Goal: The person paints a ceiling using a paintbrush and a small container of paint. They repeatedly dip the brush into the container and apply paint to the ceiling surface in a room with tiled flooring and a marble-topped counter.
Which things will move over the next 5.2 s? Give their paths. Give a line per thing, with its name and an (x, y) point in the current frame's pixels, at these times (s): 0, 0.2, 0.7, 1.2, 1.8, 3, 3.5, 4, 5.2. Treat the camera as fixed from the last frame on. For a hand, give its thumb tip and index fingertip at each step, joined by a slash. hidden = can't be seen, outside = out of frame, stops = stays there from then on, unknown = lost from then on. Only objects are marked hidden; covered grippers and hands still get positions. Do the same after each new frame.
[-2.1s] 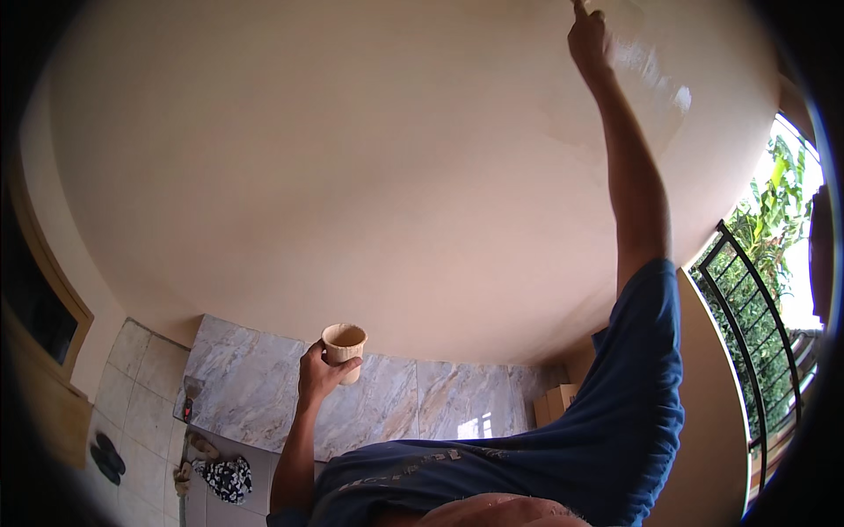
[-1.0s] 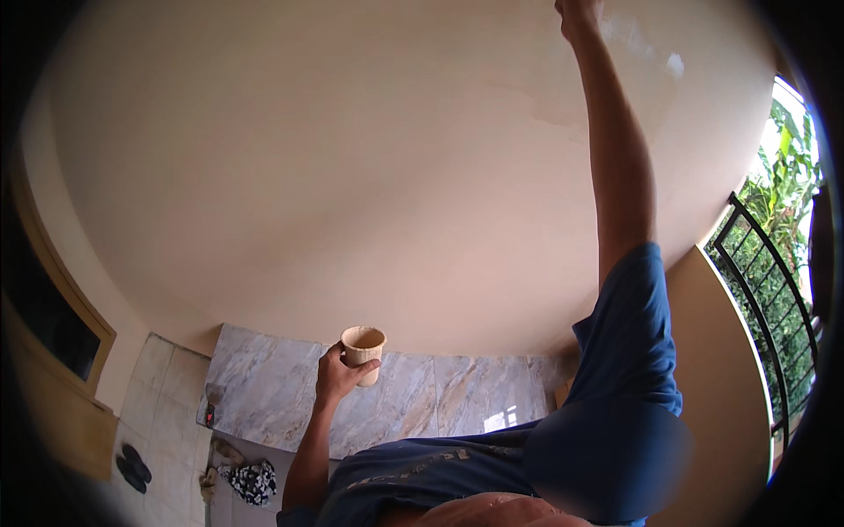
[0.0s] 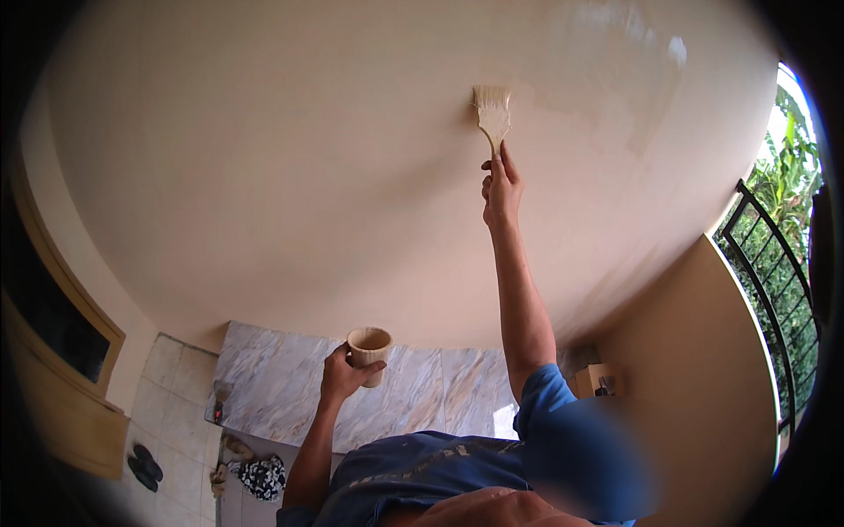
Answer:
small beige paint cup: (369, 353) (360, 354) (363, 349) (351, 352) (366, 378) (479, 518) outside outside hidden
wide paintbrush: (493, 123) (514, 118) (513, 89) (511, 63) (501, 159) (512, 495) (523, 500) outside outside
left hand: (383, 365)/(361, 346) (373, 366)/(351, 346) (378, 360)/(357, 341) (366, 362)/(346, 345) (381, 391)/(358, 370) outside/(476, 509) outside outside unknown
right hand: (496, 158)/(499, 142) (514, 160)/(526, 139) outside (508, 117)/(511, 78) (502, 213)/(505, 176) (517, 507)/(508, 512) (526, 514)/(517, 520) outside outside

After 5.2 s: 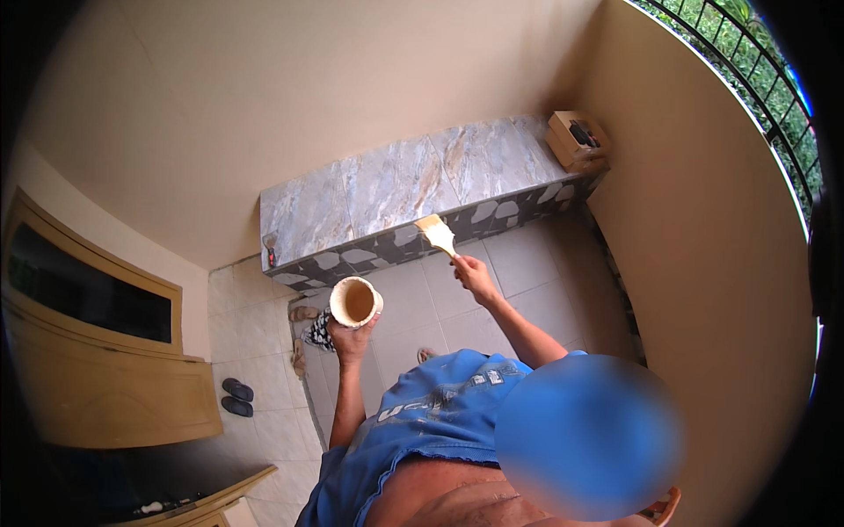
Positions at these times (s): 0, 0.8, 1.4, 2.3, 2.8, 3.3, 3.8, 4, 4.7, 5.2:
small beige paint cup: (355, 302) (478, 343) (519, 349) (530, 350) (527, 351) (513, 363) (470, 362) (439, 343) (305, 246) (274, 185)
wide paintbrush: (440, 237) (544, 337) (564, 347) (572, 355) (571, 350) (566, 349) (546, 338) (528, 319) (409, 201) (331, 13)
left hand: (378, 314)/(360, 300) (495, 360)/(479, 340) (531, 369)/(518, 342) (540, 372)/(528, 341) (539, 372)/(526, 345) (528, 381)/(511, 352) (491, 379)/(469, 352) (460, 360)/(436, 334) (321, 259)/(309, 244) (287, 190)/(274, 183)
right hand: (455, 256)/(450, 266) (550, 358)/(541, 363) (565, 368)/(556, 372) (573, 373)/(563, 378) (572, 370)/(563, 373) (568, 369)/(559, 374) (552, 358)/(544, 364) (536, 340)/(528, 347) (420, 224)/(413, 233) (338, 28)/(342, 36)

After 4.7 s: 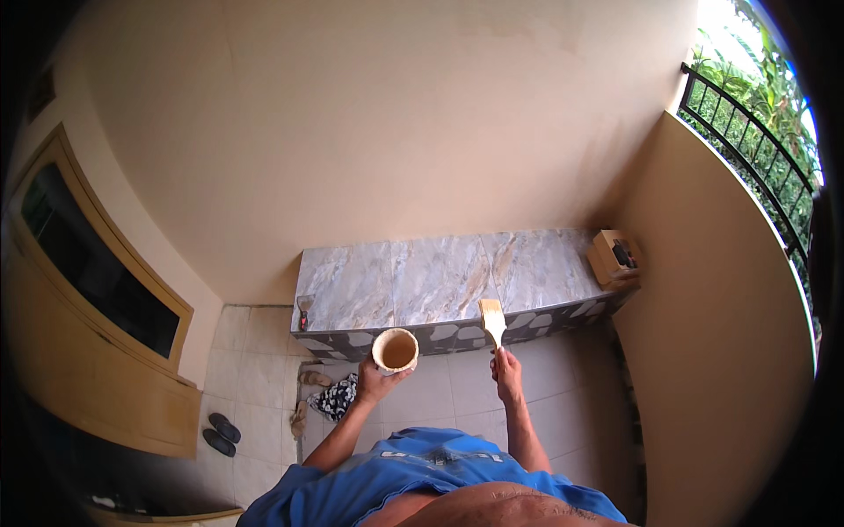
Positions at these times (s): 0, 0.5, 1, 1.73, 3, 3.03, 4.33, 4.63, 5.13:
small beige paint cup: (394, 352) (361, 274) (354, 219) (343, 196) (339, 194) (339, 195) (348, 197) (350, 199) (342, 194)
wide paintbrush: (494, 324) (457, 109) outside outside hidden hidden (447, 62) (452, 74) hidden
left hand: (410, 369)/(397, 350) (376, 284)/(360, 272) (369, 223)/(352, 216) (356, 199)/(340, 194) (351, 198)/(335, 194) (351, 198)/(335, 195) (362, 204)/(346, 196) (362, 205)/(346, 198) (358, 198)/(342, 190)
right hand: (501, 347)/(492, 354) (462, 128)/(462, 137) outside outside outside outside (454, 74)/(450, 83) (457, 84)/(452, 94) outside/(428, 6)

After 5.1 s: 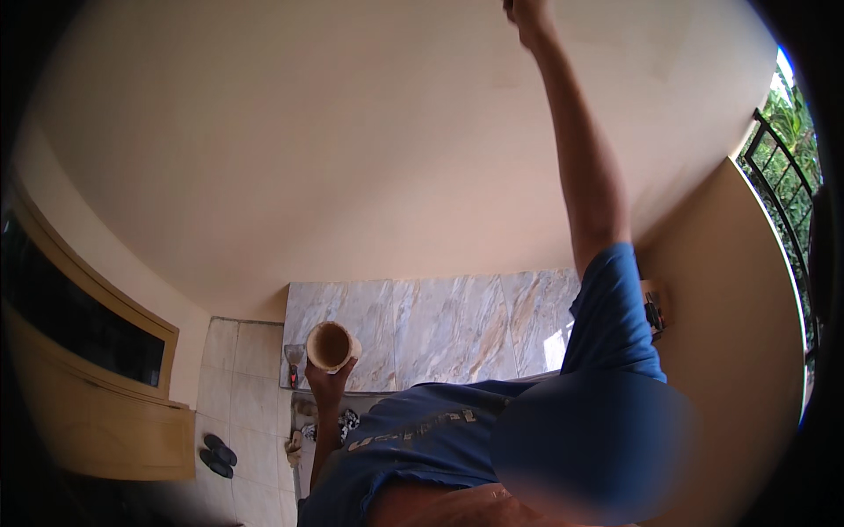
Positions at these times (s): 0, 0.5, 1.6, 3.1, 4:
small beige paint cup: (332, 348) (327, 354) (336, 356) (329, 352) (315, 345)
wide paintbrush: hidden hidden (508, 128) (492, 95) outside
left hand: (357, 357)/(331, 339) (349, 364)/(317, 348) (357, 367)/(335, 354) (350, 363)/(324, 348) (335, 356)/(308, 343)
right hand: outside outside (512, 155)/(498, 166) (502, 136)/(503, 104) outside

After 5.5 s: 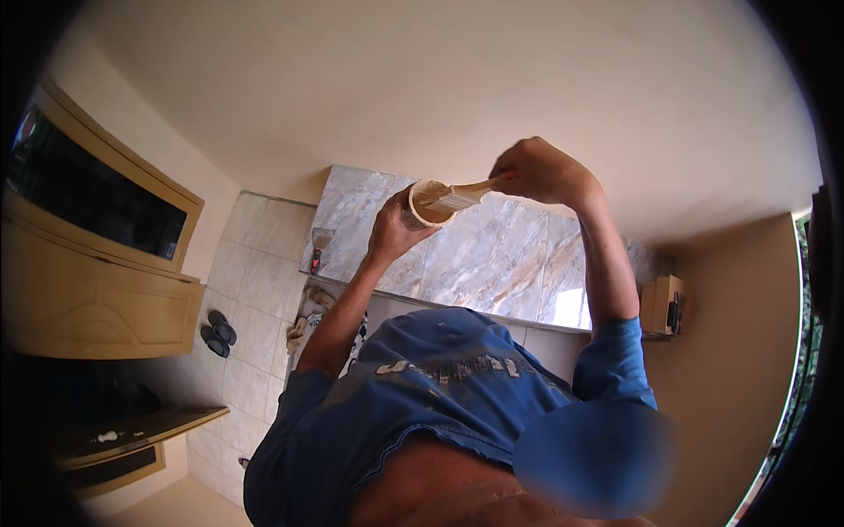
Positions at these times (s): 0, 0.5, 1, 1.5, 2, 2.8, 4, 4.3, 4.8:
small beige paint cup: (431, 204) (455, 216) (456, 229) (450, 211) (469, 151) (517, 75) (350, 154) (366, 147) (361, 157)
wide paintbrush: (463, 196) (457, 210) (464, 227) (478, 201) (520, 151) (593, 72) hidden outside outside
left hand: (440, 226)/(422, 186) (455, 237)/(446, 194) (460, 248)/(453, 206) (456, 233)/(444, 193) (478, 176)/(459, 138) (538, 96)/(506, 65) (366, 159)/(349, 147) (380, 155)/(362, 142) (379, 163)/(357, 153)
right hand: (499, 182)/(498, 179) (477, 201)/(476, 201) (480, 222)/(476, 219) (506, 193)/(506, 186) (571, 168)/(560, 163) (628, 120)/(618, 105) outside outside unknown

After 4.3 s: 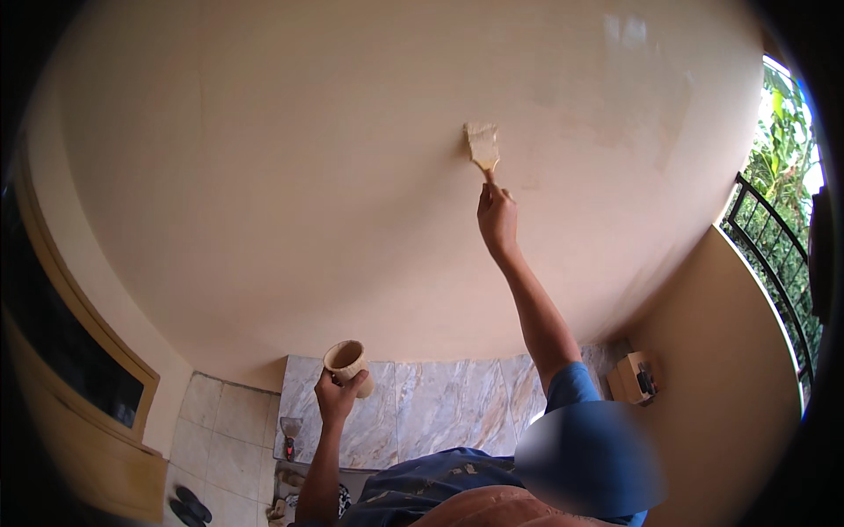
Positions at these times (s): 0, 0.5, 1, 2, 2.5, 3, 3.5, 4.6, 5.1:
small beige paint cup: (348, 366) (346, 375) (336, 372) (356, 390) (345, 376) (366, 396) (364, 397) (363, 395) (377, 399)
wide paintbrush: (485, 152) (497, 93) (508, 36) (521, 63) (527, 75) (515, 203) (538, 175) (550, 129) (550, 201)
left hand: (363, 372)/(343, 361) (364, 379)/(339, 370) (350, 375)/(328, 369) (372, 394)/(347, 387) (361, 381)/(338, 375) (382, 403)/(357, 392) (382, 404)/(356, 395) (380, 399)/(355, 391) (394, 404)/(368, 394)
right hand: (486, 185)/(489, 166) (524, 5)/outside (504, 48)/(505, 44) (554, 27)/(552, 18) (530, 99)/(529, 83) (517, 237)/(519, 219) (545, 209)/(547, 196) (544, 180)/(551, 145) (550, 240)/(558, 210)

